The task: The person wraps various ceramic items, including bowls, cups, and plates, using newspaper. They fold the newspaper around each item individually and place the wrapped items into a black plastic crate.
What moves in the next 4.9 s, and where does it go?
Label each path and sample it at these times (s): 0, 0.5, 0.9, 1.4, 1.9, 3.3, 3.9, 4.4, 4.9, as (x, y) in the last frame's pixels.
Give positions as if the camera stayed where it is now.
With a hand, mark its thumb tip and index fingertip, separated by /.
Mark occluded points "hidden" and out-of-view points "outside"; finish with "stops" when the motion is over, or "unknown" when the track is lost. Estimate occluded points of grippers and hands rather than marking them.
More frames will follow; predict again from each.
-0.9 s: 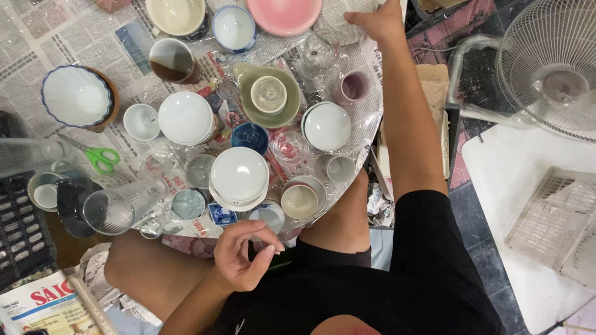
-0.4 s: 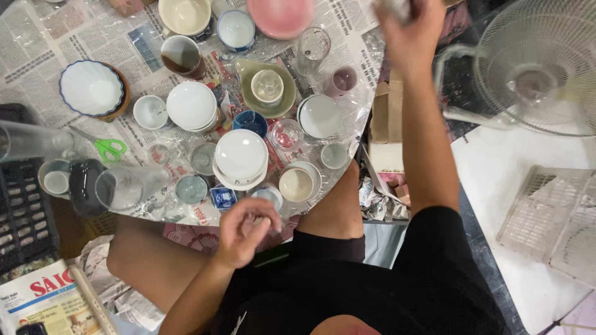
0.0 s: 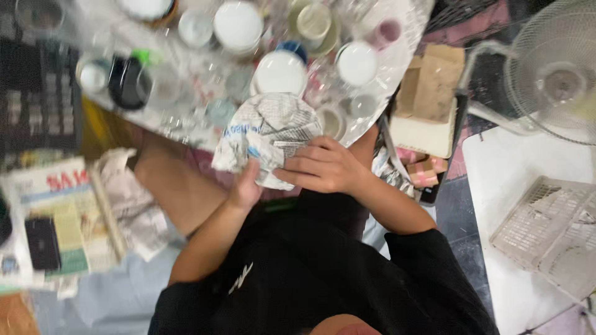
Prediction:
white plate with colorful pattern: hidden hidden hidden (279, 189) (300, 178) (357, 129) (439, 83) hidden hidden
crumpled newspaper sheet with blue headline: (268, 138) (253, 181) (267, 198) (272, 194) (291, 179) (338, 176) (306, 138) (314, 166) (279, 240)
left hand: (253, 157)/(269, 136) (227, 182)/(251, 167) (207, 183)/(249, 166) (228, 191)/(252, 170) (244, 178)/(264, 158) (326, 167)/(328, 135) (318, 170)/(323, 162) (331, 192)/(335, 181) (309, 171)/(303, 151)
right hand: (297, 178)/(282, 166) (270, 201)/(274, 191) (330, 201)/(332, 190) (318, 206)/(309, 197) (334, 167)/(335, 169) (378, 121)/(373, 119) (455, 81)/(452, 74) unknown

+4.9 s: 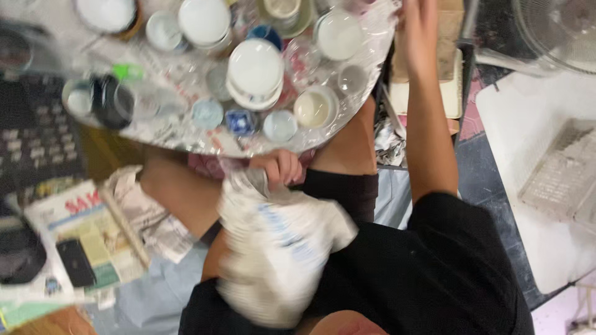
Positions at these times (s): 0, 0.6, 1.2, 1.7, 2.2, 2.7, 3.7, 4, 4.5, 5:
crumpled newspaper sheet with blue headline: (275, 247) (218, 218) (210, 214) (211, 199) (204, 202) (195, 210) (207, 260) (203, 282) (211, 272) (181, 255)
left hand: (296, 170)/(285, 152) (214, 222)/(164, 211) (202, 231)/(173, 212) (188, 222)/(164, 211) (149, 232)/(141, 223) (172, 234)/(168, 224) (147, 297)/(153, 264) (194, 272)/(180, 253) (210, 241)/(199, 227) (178, 240)/(168, 230)

